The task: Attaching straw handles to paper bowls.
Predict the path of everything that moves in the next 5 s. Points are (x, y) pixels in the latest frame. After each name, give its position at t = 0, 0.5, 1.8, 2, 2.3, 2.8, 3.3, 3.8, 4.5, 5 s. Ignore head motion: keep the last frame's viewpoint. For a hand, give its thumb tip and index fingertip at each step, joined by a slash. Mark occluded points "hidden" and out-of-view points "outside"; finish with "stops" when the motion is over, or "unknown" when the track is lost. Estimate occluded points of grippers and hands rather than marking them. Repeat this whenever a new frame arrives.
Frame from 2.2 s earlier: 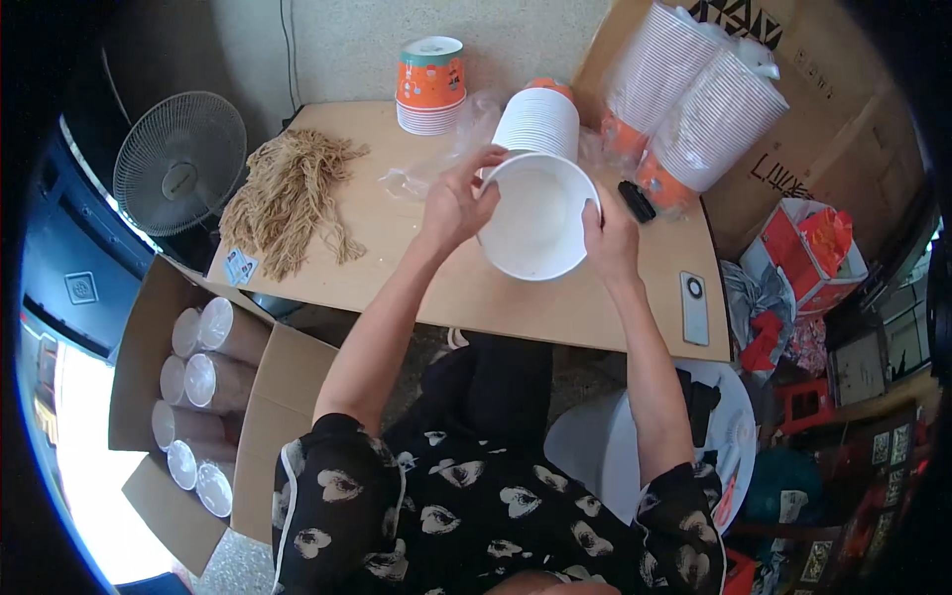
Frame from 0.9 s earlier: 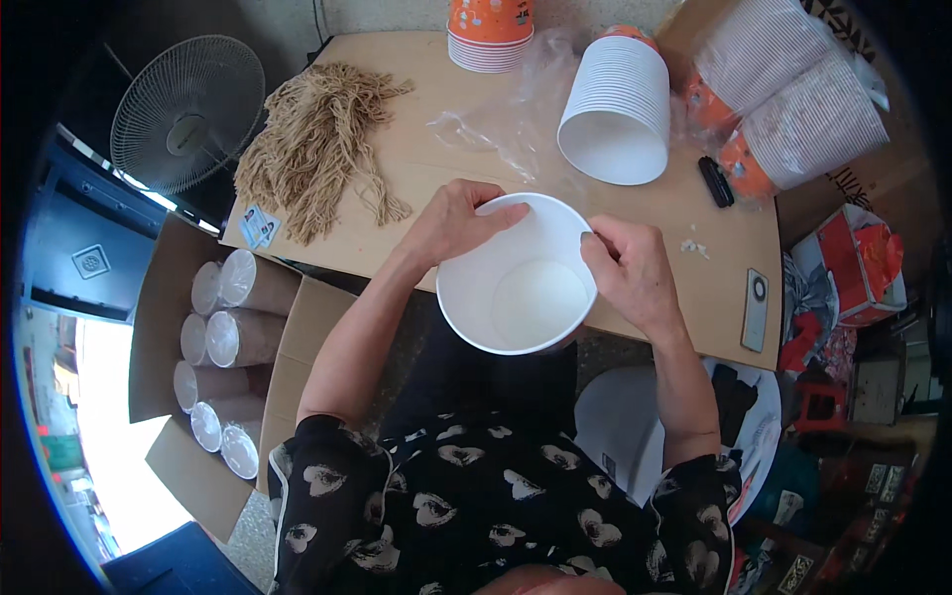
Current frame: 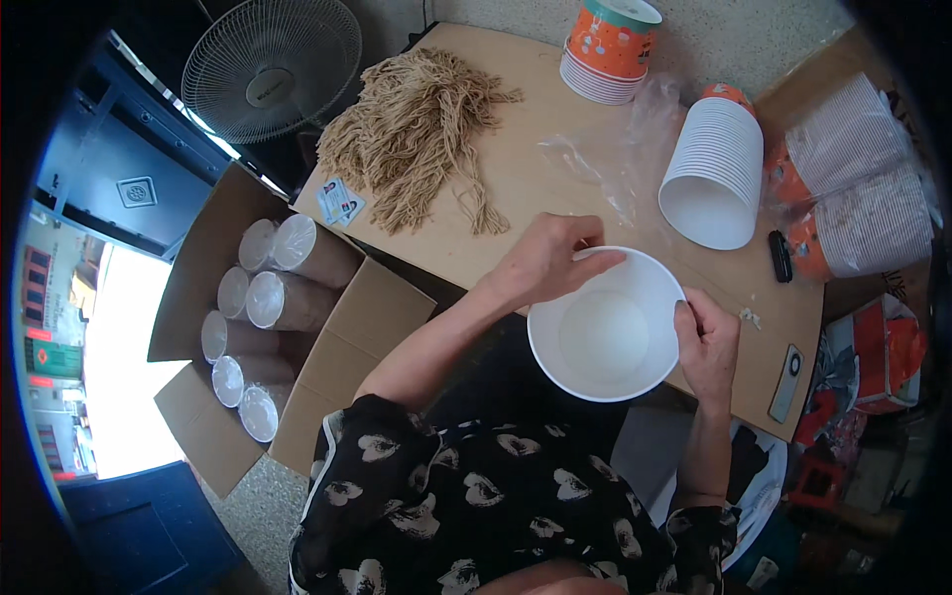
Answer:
orange and white paper bowl: (605, 324) (619, 249) (623, 255) (623, 255) (623, 255) (623, 255) (620, 241) (623, 237) stops
single straw twine strand: hidden hidden (532, 320) (535, 313) (562, 386) (558, 341) (579, 342) stops
left hand: (610, 257)/(595, 247) (458, 217)/(461, 212) (561, 375)/(561, 364) (569, 366)/(573, 345) (573, 375)/(577, 369) (584, 380)/(570, 375) (583, 280)/(591, 270) (591, 268)/(594, 254) (589, 310)/(610, 277) (584, 322)/(573, 316)
right hand: (683, 304)/(675, 294) (691, 275)/(684, 265) (575, 364)/(576, 356) (580, 376)/(582, 370) (576, 394)/(577, 392) (586, 399)/(589, 394) (609, 346)/(617, 349) (616, 304)/(622, 303) (616, 329)/(612, 327) (593, 347)/(591, 341)

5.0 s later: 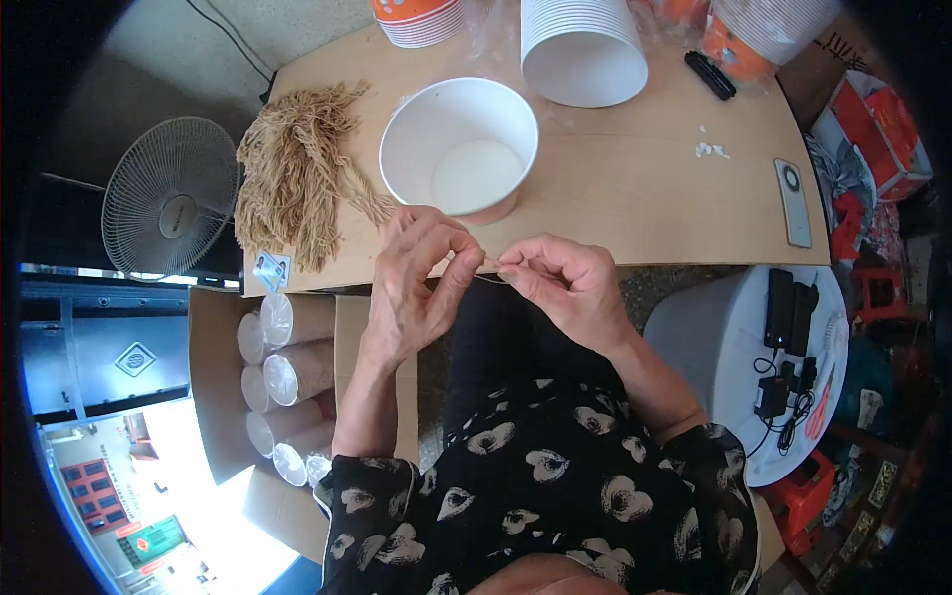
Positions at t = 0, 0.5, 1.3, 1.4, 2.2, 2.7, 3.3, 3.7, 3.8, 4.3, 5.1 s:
orange and white paper bowl: (460, 149) (460, 149) (459, 149) (459, 148) (458, 151) (461, 152) (463, 154) (464, 153) (460, 153) (427, 146) (427, 146)
single straw twine strand: (492, 272) (498, 278) (487, 276) (487, 275) (482, 273) (484, 272) (479, 273) (479, 273) (480, 274) (505, 167) (540, 130)
left hand: (480, 255)/(468, 255) (483, 268)/(477, 261) (461, 214)/(450, 204) (461, 213)/(450, 203) (465, 217)/(457, 206) (474, 223)/(467, 214) (496, 210)/(489, 203) (497, 213)/(488, 214) (494, 208)/(484, 212) (509, 139)/(516, 147) (537, 147)/(531, 127)
right hand: (511, 274)/(510, 268) (520, 274)/(518, 274) (506, 247)/(517, 244) (506, 245)/(517, 242) (512, 238)/(517, 239) (510, 232)/(518, 232) (519, 229)/(524, 226) (517, 230)/(522, 226) (516, 228)/(522, 225) (515, 167)/(511, 154) (554, 128)/(549, 128)

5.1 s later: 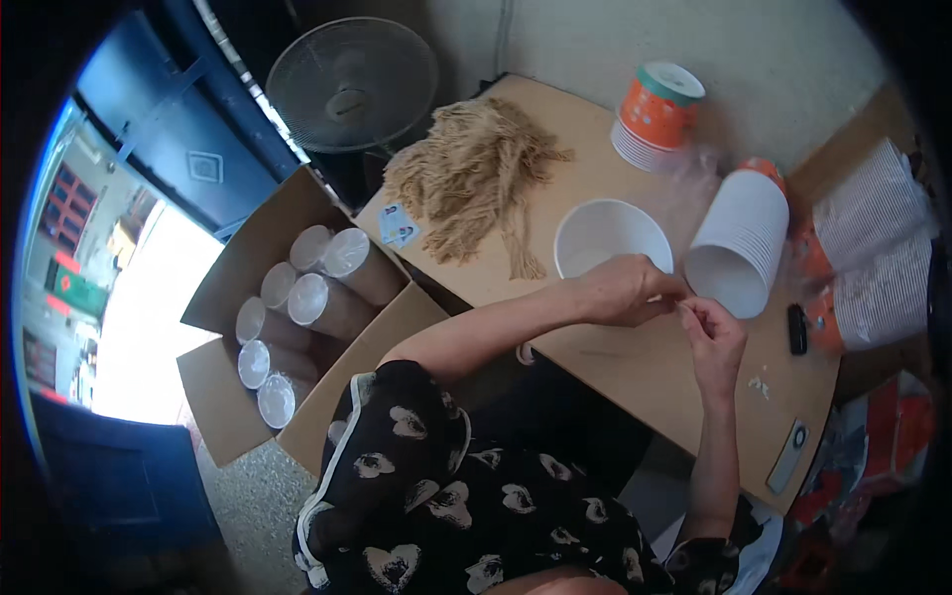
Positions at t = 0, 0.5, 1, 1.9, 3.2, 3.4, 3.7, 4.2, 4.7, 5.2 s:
single straw twine strand: (677, 303) (673, 311) (671, 318) (669, 316) (672, 324) (668, 323) (668, 323) (671, 320) (664, 322) (663, 325)
left hand: (667, 314)/(673, 298) (660, 312)/(672, 308) (661, 308)/(663, 315) (650, 312)/(666, 301) (657, 326)/(678, 311) (656, 326)/(677, 311) (656, 320)/(663, 317) stops
right hand: (685, 308)/(681, 305) (686, 313)/(682, 311) (687, 323)/(683, 324) (687, 318)/(681, 316) (687, 326)/(680, 322) (678, 323)/(672, 323) (679, 326)/(670, 326) (694, 308)/(686, 297) (666, 335)/(674, 330) (667, 330)/(667, 328)

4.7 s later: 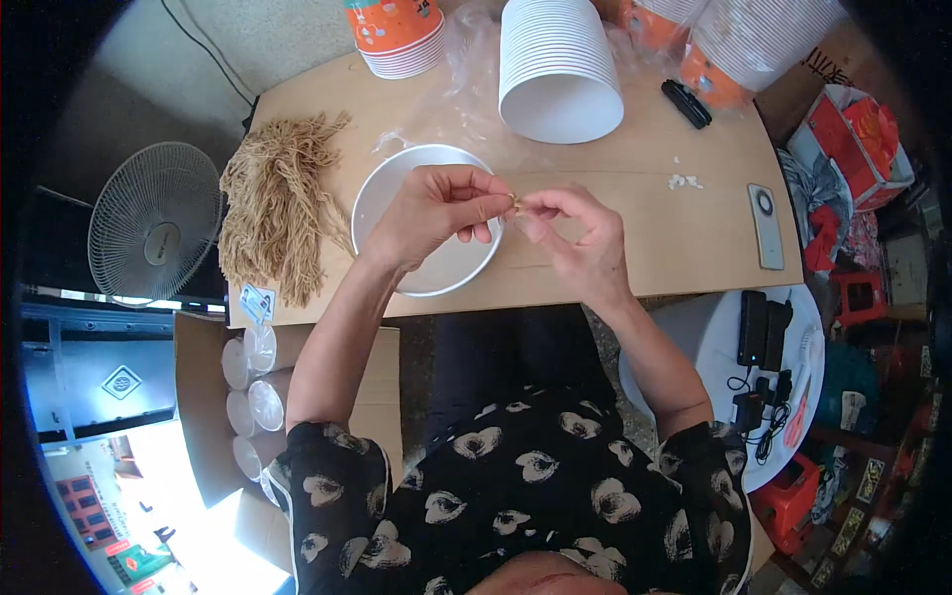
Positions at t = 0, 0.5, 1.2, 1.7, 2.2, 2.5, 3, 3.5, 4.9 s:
right hand: (527, 218)/(533, 206) (525, 212)/(525, 209) (521, 216)/(527, 211) (517, 219)/(522, 213) (520, 217)/(526, 213) (518, 216)/(525, 212) (518, 220)/(526, 215) (517, 218)/(522, 213) (516, 218)/(512, 212)

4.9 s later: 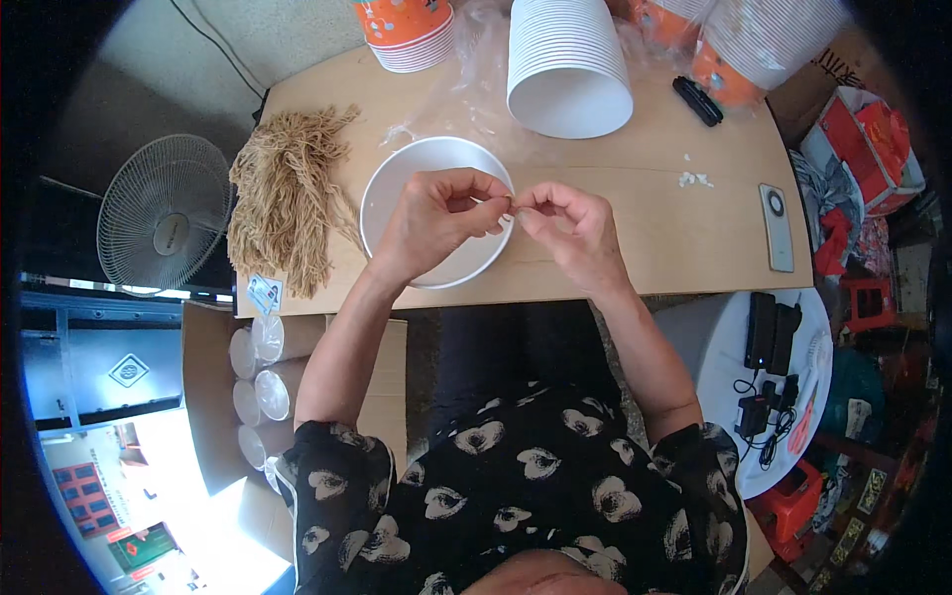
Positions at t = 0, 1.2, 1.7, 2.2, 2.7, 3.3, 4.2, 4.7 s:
single straw twine strand: (512, 210) (524, 208) (526, 212) (527, 217) stops
left hand: (504, 204)/(506, 201) (515, 211)/(521, 202) (516, 212)/(520, 209) (521, 217)/(520, 206) (519, 221)/(512, 213) stops
right hand: (522, 213)/(518, 207) (529, 204)/(531, 203) (537, 204)/(537, 202) (533, 206)/(528, 199) (534, 210)/(530, 212) stops

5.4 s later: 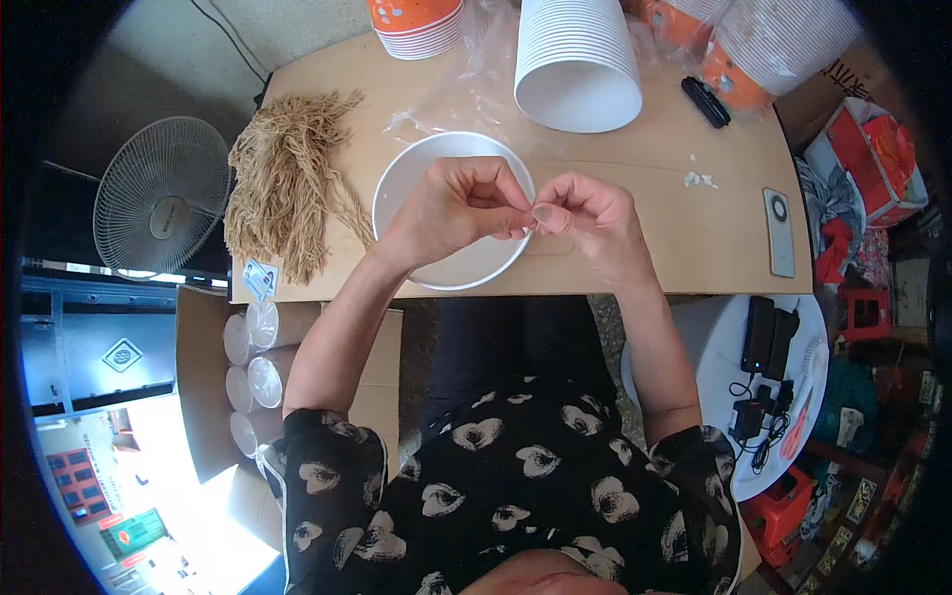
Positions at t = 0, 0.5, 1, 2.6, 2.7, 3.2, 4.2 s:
single straw twine strand: (534, 220) (542, 220) (547, 219) (555, 223) (560, 221) (562, 219) (569, 226)
left hand: (527, 224)/(521, 216) (532, 220)/(535, 205) (534, 218)/(537, 204) (545, 211)/(550, 214) (545, 210)/(550, 214) (549, 208)/(552, 212) (559, 236)/(560, 222)
right hand: (540, 210)/(537, 206) (554, 202)/(542, 205) (560, 199)/(551, 201) (559, 225)/(570, 221) (566, 225)/(576, 221) (574, 223)/(581, 214) (586, 223)/(577, 218)

